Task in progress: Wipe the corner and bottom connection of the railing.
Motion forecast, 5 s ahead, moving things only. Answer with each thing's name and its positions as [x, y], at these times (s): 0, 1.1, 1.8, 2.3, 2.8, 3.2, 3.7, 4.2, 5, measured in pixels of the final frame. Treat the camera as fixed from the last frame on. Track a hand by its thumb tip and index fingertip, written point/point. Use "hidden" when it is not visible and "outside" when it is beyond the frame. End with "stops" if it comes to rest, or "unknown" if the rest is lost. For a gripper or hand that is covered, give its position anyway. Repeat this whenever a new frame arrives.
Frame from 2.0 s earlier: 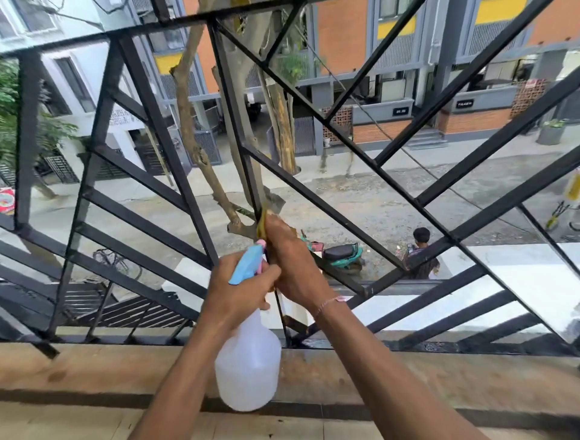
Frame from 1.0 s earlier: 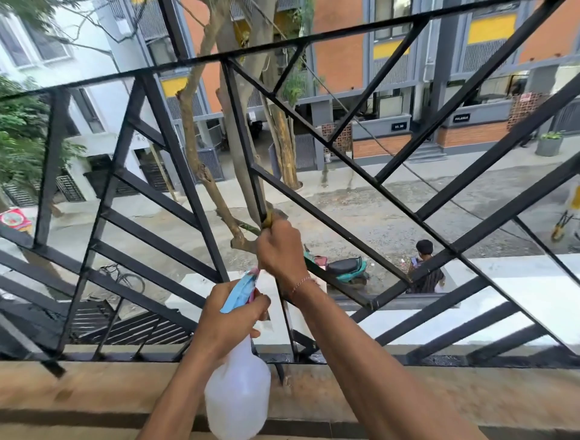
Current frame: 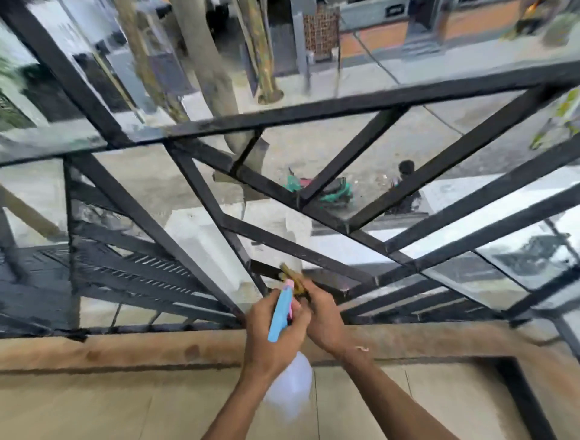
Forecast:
white spray bottle with blue and pink trigger: [292, 377] [342, 412] [274, 373] [248, 380] [267, 370] [285, 378] [265, 387] [228, 410] [267, 383]
folded yellow cloth: [292, 277] [385, 276] [263, 231] [236, 231] [340, 283] [363, 269] [302, 245] [198, 185] [303, 249]
left hand: [303, 308]/[296, 317] [359, 331]/[343, 338] [268, 293]/[263, 278] [249, 304]/[244, 307] [276, 299]/[269, 309] [298, 305]/[289, 312] [279, 313]/[269, 315] [239, 334]/[242, 321] [282, 306]/[277, 313]
right hand: [295, 297]/[287, 277] [394, 293]/[382, 275] [270, 257]/[263, 222] [240, 273]/[223, 230] [346, 292]/[342, 270] [375, 306]/[373, 264] [312, 269]/[302, 253] [200, 200]/[186, 181] [333, 278]/[307, 235]

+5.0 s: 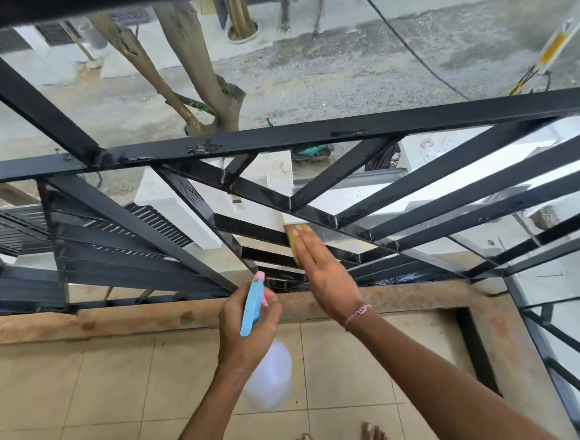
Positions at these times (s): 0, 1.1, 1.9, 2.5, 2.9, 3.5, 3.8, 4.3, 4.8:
white spray bottle with blue and pink trigger: [269, 367] [322, 378] [299, 388] [293, 379] [317, 376] [336, 366] [350, 364] [343, 350] [316, 366]
folded yellow cloth: [294, 239] [401, 278] [308, 212] [322, 243] [373, 211] [409, 258] [384, 230] [379, 252] [313, 204]
left hand: [278, 298]/[274, 307] [342, 300]/[337, 304] [312, 296]/[304, 305] [303, 292]/[296, 301] [330, 291]/[320, 300] [348, 289]/[346, 296] [362, 290]/[357, 296] [354, 280]/[350, 282] [326, 286]/[315, 294]
right hand: [322, 265]/[297, 226] [407, 280]/[399, 284] [323, 232]/[305, 224] [335, 277]/[321, 225] [381, 240]/[368, 222] [410, 269]/[402, 254] [401, 253]/[385, 242] [390, 267]/[380, 242] [328, 221]/[326, 197]

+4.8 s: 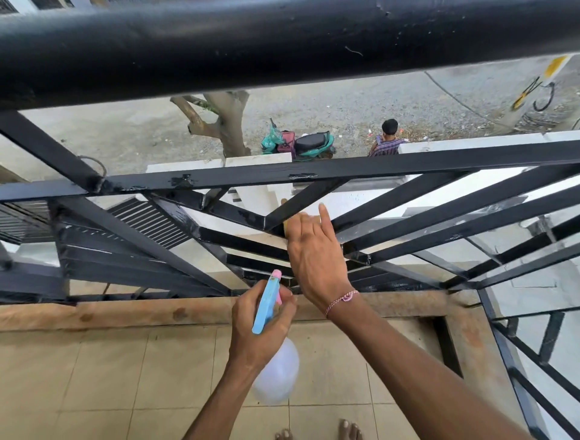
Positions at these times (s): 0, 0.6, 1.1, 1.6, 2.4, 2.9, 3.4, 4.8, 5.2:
white spray bottle with blue and pink trigger: [276, 365] [264, 368] [232, 377] [127, 393] [94, 383] [226, 348] [437, 316] [305, 386] [141, 412]
folded yellow cloth: [287, 222] [297, 257] [309, 256] [258, 171] [189, 173] [350, 158] [531, 143] [400, 151] [211, 168]
left hand: [291, 296]/[282, 303] [283, 300]/[279, 301] [257, 298]/[252, 299] [160, 273]/[149, 278] [150, 260]/[140, 260] [285, 234]/[284, 227] [510, 202]/[527, 200] [330, 256]/[332, 255] [172, 292]/[166, 287]
right hand: [300, 238]/[300, 215] [299, 293]/[308, 264] [315, 268]/[308, 266] [251, 219]/[279, 159] [220, 227]/[188, 169] [384, 209]/[354, 144] [577, 196]/[544, 125] [372, 199]/[362, 130] [196, 219]/[179, 155]

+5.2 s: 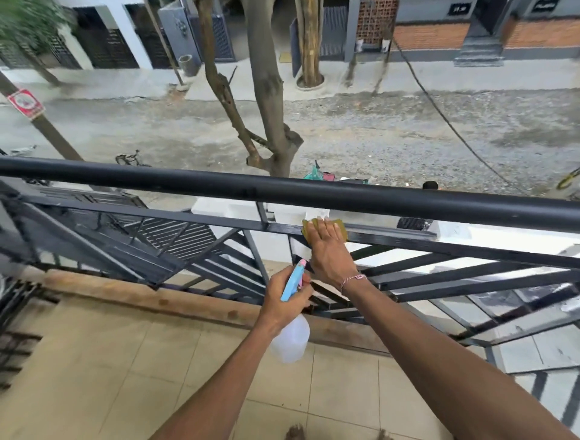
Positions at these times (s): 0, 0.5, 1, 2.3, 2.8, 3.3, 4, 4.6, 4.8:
white spray bottle with blue and pink trigger: [291, 334] [252, 339] [267, 332] [246, 329] [244, 333] [239, 344] [247, 346] [253, 348] [256, 348]
folded yellow cloth: [324, 229] [292, 228] [319, 266] [251, 243] [261, 240] [279, 242] [301, 282] [303, 298] [303, 301]
left hand: [307, 285]/[306, 282] [270, 289]/[267, 287] [283, 286]/[280, 287] [270, 290]/[264, 285] [269, 297]/[265, 292] [262, 308]/[260, 306] [264, 314]/[262, 309] [269, 320]/[267, 317] [273, 321]/[271, 319]
right hand: [312, 252]/[310, 219] [298, 236]/[284, 223] [325, 271]/[318, 258] [258, 248]/[258, 237] [270, 248]/[266, 238] [278, 262]/[276, 239] [294, 302]/[290, 283] [298, 316]/[294, 300] [299, 318]/[294, 304]

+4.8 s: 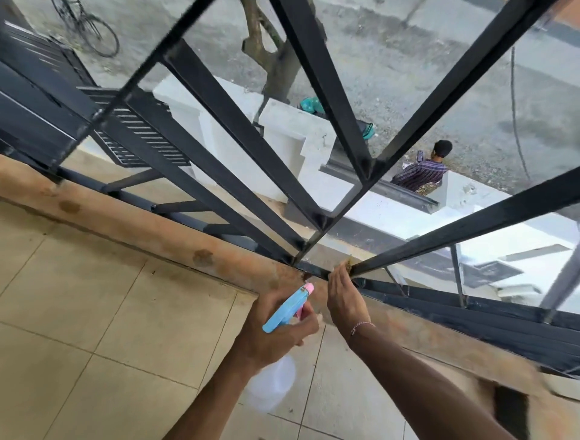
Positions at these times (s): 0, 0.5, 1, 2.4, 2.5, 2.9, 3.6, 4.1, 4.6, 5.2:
white spray bottle with blue and pink trigger: [270, 376] [283, 381] [313, 420] outside outside outside [253, 382] [242, 389] [271, 379] [263, 348]
folded yellow cloth: [347, 267] [352, 267] [392, 250] hidden hidden [522, 101] [455, 108] [445, 110] [340, 212] [306, 250]
left hand: [319, 315]/[311, 308] [335, 315]/[327, 312] [385, 337]/[362, 319] outside/[534, 286] [568, 323]/[517, 287] [447, 287]/[433, 249] [364, 227]/[332, 220] [318, 259]/[341, 240] [300, 302]/[312, 306] [290, 299]/[290, 304]
right hand: [333, 295]/[330, 268] [340, 295]/[333, 268] [386, 284]/[368, 251] unknown

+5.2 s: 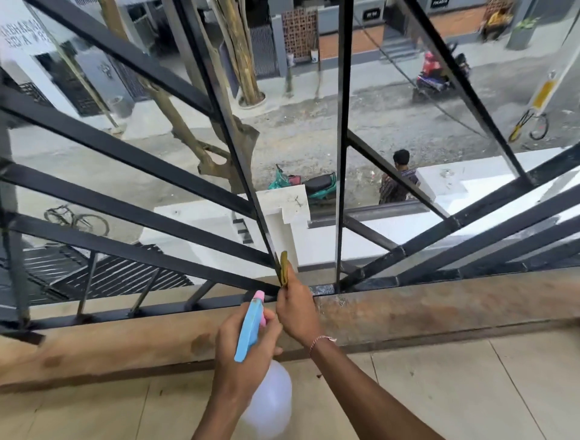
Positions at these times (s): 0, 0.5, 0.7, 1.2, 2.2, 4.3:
white spray bottle with blue and pink trigger: [268, 390] [265, 386] [265, 387] [259, 385] [264, 406] [250, 415]
folded yellow cloth: [283, 269] [294, 279] [298, 281] [309, 285] [308, 282] [315, 298]
left hand: [277, 319]/[276, 321] [284, 312]/[282, 317] [283, 311]/[280, 319] [282, 313]/[281, 321] [297, 337]/[296, 335] [282, 343]/[280, 339]
right hand: [286, 293]/[282, 253] [305, 306]/[296, 272] [316, 300]/[316, 267] [315, 307]/[310, 275] [311, 309]/[306, 311] [315, 337]/[309, 314]

